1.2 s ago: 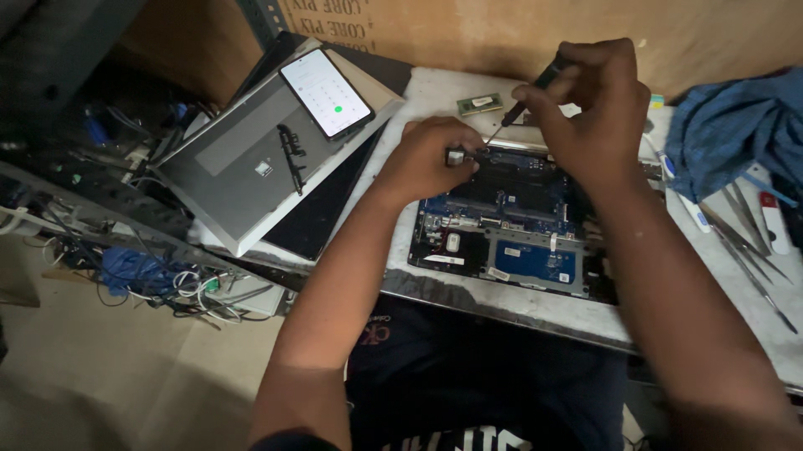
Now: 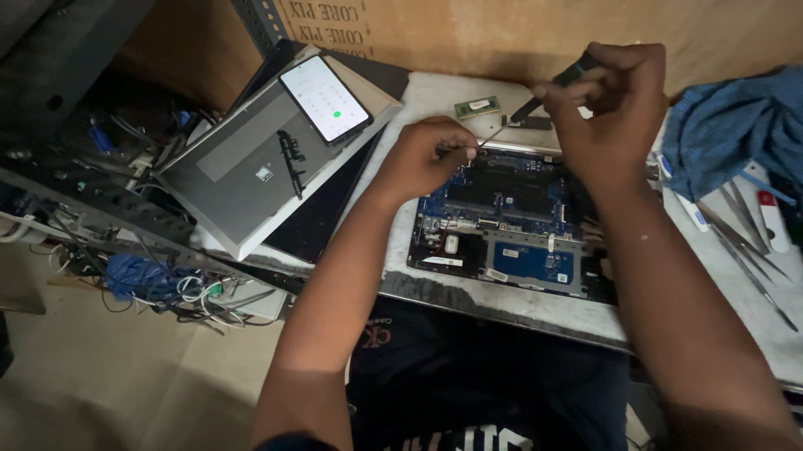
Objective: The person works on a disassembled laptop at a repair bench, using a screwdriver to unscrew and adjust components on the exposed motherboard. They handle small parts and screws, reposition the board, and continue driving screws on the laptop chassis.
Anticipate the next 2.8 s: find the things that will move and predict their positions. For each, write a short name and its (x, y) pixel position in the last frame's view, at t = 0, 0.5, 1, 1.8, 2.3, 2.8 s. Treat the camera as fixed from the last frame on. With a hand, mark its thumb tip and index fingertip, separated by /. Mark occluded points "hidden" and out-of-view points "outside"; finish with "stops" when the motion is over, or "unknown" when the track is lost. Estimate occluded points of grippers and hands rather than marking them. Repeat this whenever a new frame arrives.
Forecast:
dark-handled precision screwdriver: (537, 100) (541, 99) (540, 101) (531, 96) (502, 103) (490, 103)
right hand: (547, 90)/(596, 63) (555, 90)/(603, 63) (550, 91)/(601, 66) (542, 87)/(585, 51) (503, 88)/(532, 62) (487, 98)/(510, 62)

